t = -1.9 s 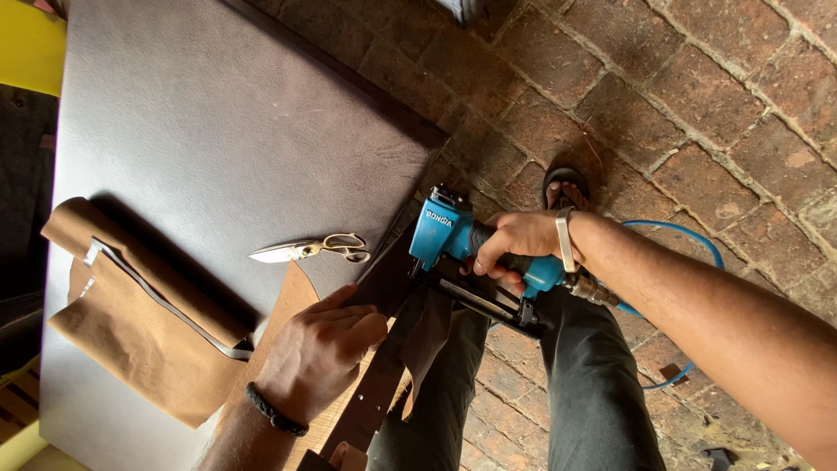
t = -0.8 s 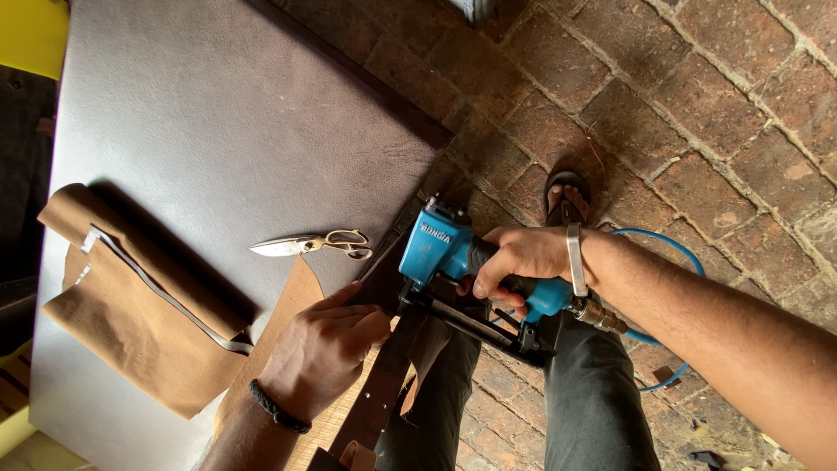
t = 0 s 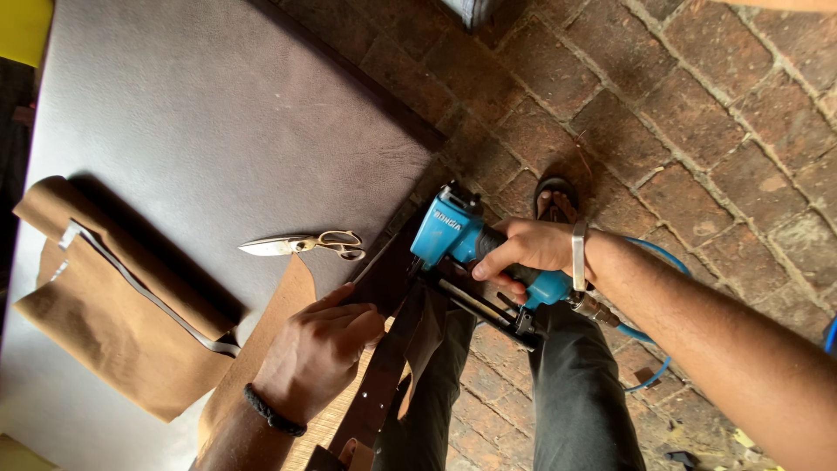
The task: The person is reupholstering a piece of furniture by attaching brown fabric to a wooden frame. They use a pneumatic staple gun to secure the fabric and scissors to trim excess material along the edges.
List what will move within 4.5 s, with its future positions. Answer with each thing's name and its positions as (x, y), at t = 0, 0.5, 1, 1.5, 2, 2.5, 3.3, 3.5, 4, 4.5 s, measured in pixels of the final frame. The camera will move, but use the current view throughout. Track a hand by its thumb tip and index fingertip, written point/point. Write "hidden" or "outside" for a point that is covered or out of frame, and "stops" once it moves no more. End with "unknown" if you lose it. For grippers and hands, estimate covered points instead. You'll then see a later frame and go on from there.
blue pneumatic staple gun: (473, 256) (382, 181) (337, 147) (322, 145) (293, 169) (310, 166) stops
brass-handled scissors: (305, 243) (305, 243) (305, 243) (305, 243) hidden hidden (378, 175) (388, 157) (416, 156) (402, 182)
long brown upholstery fabric: (277, 321) (269, 366) (240, 396) (254, 401) (392, 322) (415, 320) (372, 306) (375, 315) (372, 308) (367, 289)
left hand: (366, 321)/(368, 339) (375, 360)/(387, 319) (399, 340)/(381, 319) (417, 349)/(398, 333) (392, 338)/(368, 296) (381, 396)/(363, 379) (428, 291)/(423, 295) (428, 291)/(424, 293) (428, 293)/(425, 295) (423, 291)/(420, 288)
right hand: (480, 279)/(503, 282) (404, 228)/(365, 161) (365, 175)/(322, 164) (354, 152)/(315, 171) (314, 209)/(301, 231) (348, 259)/(338, 245) (415, 159)/(411, 145) (429, 152)/(415, 127) (436, 143)/(418, 118) (410, 162)/(395, 142)

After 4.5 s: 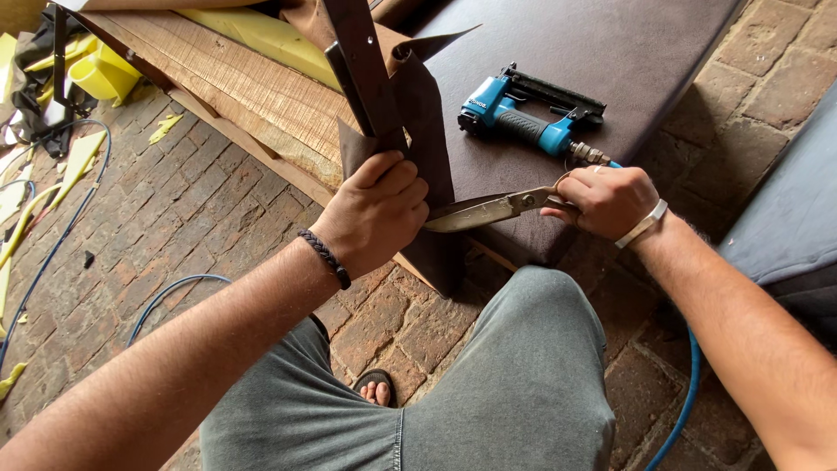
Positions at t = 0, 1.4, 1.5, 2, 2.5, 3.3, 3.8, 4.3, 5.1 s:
brass-handled scissors: (517, 204) (540, 210) (541, 220) (495, 167) (500, 175) stops
left hand: (404, 211)/(409, 206) (409, 206)/(421, 201) (408, 175)/(413, 189) (381, 183)/(374, 188) (400, 205)/(392, 199) (382, 161)/(354, 147) (401, 180)/(365, 175) (389, 186)/(356, 169) (388, 177)/(364, 159)
right hand: (543, 209)/(563, 194) (564, 237)/(581, 225) (568, 257)/(583, 243) (520, 204)/(519, 180) (401, 234)/(409, 221) (407, 231)/(435, 250) (399, 230)/(407, 227) (401, 232)/(410, 226) (403, 225)/(409, 221)

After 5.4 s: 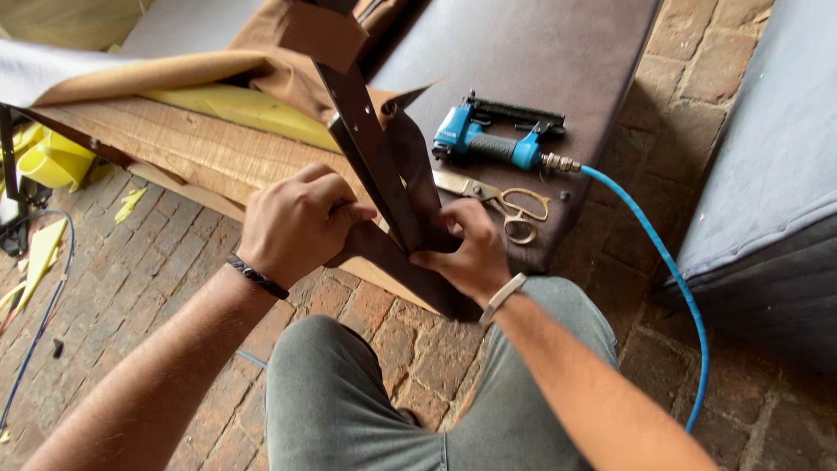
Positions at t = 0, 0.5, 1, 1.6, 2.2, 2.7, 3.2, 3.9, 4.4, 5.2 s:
blue pneumatic staple gun: (497, 135) (484, 130) (521, 268) (430, 341) (426, 342) (423, 331) (418, 288) (355, 233) (398, 279) (361, 319)
long brown upholstery fabric: (408, 183) (377, 237) (388, 251) (376, 244) (370, 243) (364, 243) (339, 237) (198, 78) (187, 84) (346, 224)
left hand: (373, 207)/(341, 205) (368, 212)/(354, 200) (369, 203)/(356, 195) (367, 203)/(357, 194) (368, 203)/(356, 194) (366, 204)/(354, 194) (344, 187)/(335, 179) (287, 155)/(283, 145) (333, 262)/(325, 250) (368, 251)/(362, 248)
right hand: (418, 252)/(440, 229) (484, 157)/(487, 117) (515, 268)/(508, 305) (424, 341)/(423, 352) (421, 341)/(415, 352) (414, 335)/(406, 308) (394, 333)/(418, 344) (329, 268)/(360, 274) (370, 317)/(385, 325) (369, 345)/(338, 282)

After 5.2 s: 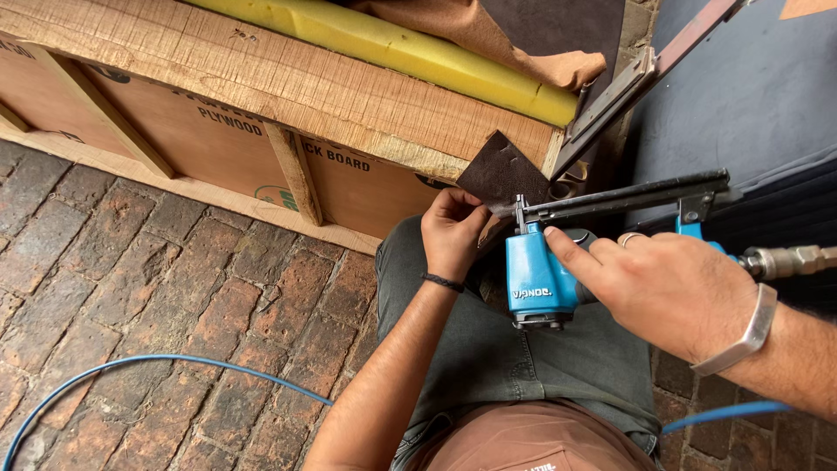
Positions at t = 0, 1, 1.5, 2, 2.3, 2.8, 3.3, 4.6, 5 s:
blue pneumatic staple gun: (582, 255) (560, 251) (540, 245) (570, 293) (663, 248) (677, 184) (666, 156) (657, 123) (668, 126)
long brown upholstery fabric: (504, 173) (502, 170) outside outside outside outside outside outside outside
left hand: (485, 204)/(477, 201) (462, 201)/(454, 191) (389, 183)/(383, 180) (480, 109)/(489, 89) (570, 80)/(570, 70) (600, 100)/(567, 87) (556, 106)/(540, 101) (550, 99)/(535, 96) (537, 103)/(530, 101)
right hand: (609, 274)/(550, 224) (575, 284)/(560, 247) (554, 281)/(534, 235) (592, 326)/(567, 247) (641, 283)/(666, 271) (666, 216)/(672, 216) (664, 190)/(664, 185) (648, 155)/(635, 144) (658, 159)/(655, 147)

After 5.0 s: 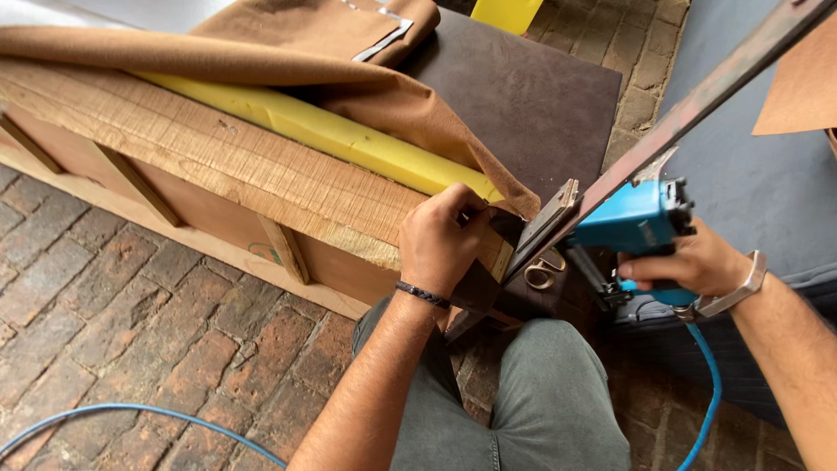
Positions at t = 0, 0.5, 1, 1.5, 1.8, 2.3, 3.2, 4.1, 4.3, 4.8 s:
blue pneumatic staple gun: (632, 235) (539, 190) (549, 207) stops
long brown upholstery fabric: (333, 85) (313, 72) (193, 7) outside (165, 38) (289, 90) (330, 208) (194, 90) (158, 30) (161, 128)
left hand: (486, 209)/(479, 207) (487, 206)/(476, 201) (482, 217)/(478, 199) (491, 108)/(472, 100) (419, 158)/(409, 146) (360, 174)/(391, 185) (503, 256)/(504, 261) (137, 89)/(190, 38) (110, 5)/(99, 3) (13, 152)/(73, 175)
right hand: (619, 270)/(617, 257) (534, 199)/(537, 205) (604, 259)/(600, 242) (547, 384)/(527, 369) (392, 242)/(392, 240) (467, 160)/(493, 222) (476, 333)/(495, 389) (492, 213)/(479, 224) (526, 196)/(525, 205) (489, 308)/(476, 312)

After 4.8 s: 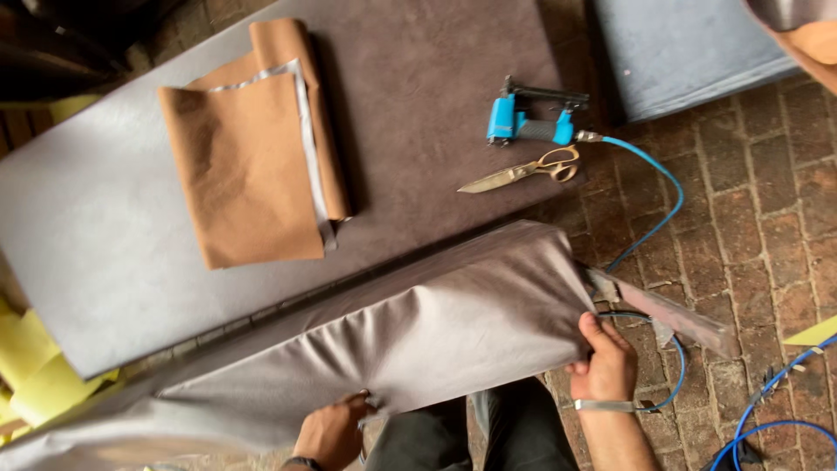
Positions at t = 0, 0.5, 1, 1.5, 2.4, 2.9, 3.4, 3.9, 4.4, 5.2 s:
blue pneumatic staple gun: (534, 118) (534, 118) (534, 118) (534, 118) (530, 118) (618, 143) (584, 311) (574, 278) stops
long brown upholstery fabric: (360, 353) (474, 330) (478, 324) (458, 322) (387, 320) (372, 328) (355, 329) (364, 329) (363, 319) (366, 319)
left hand: (357, 423)/(378, 407) (568, 260)/(580, 254) (566, 238)/(552, 214) (561, 249)/(544, 212) (549, 230)/(534, 199) (550, 230)/(534, 197) (554, 233)/(535, 199) (542, 237)/(544, 199) (545, 260)/(542, 199) (545, 261)/(541, 201)
right hand: (590, 313)/(582, 312) (594, 321)/(587, 319) (577, 308)/(569, 311) (564, 297)/(561, 303) (526, 147)/(529, 111) (613, 173)/(624, 157) (564, 335)/(572, 337) (553, 295)/(563, 301) stops

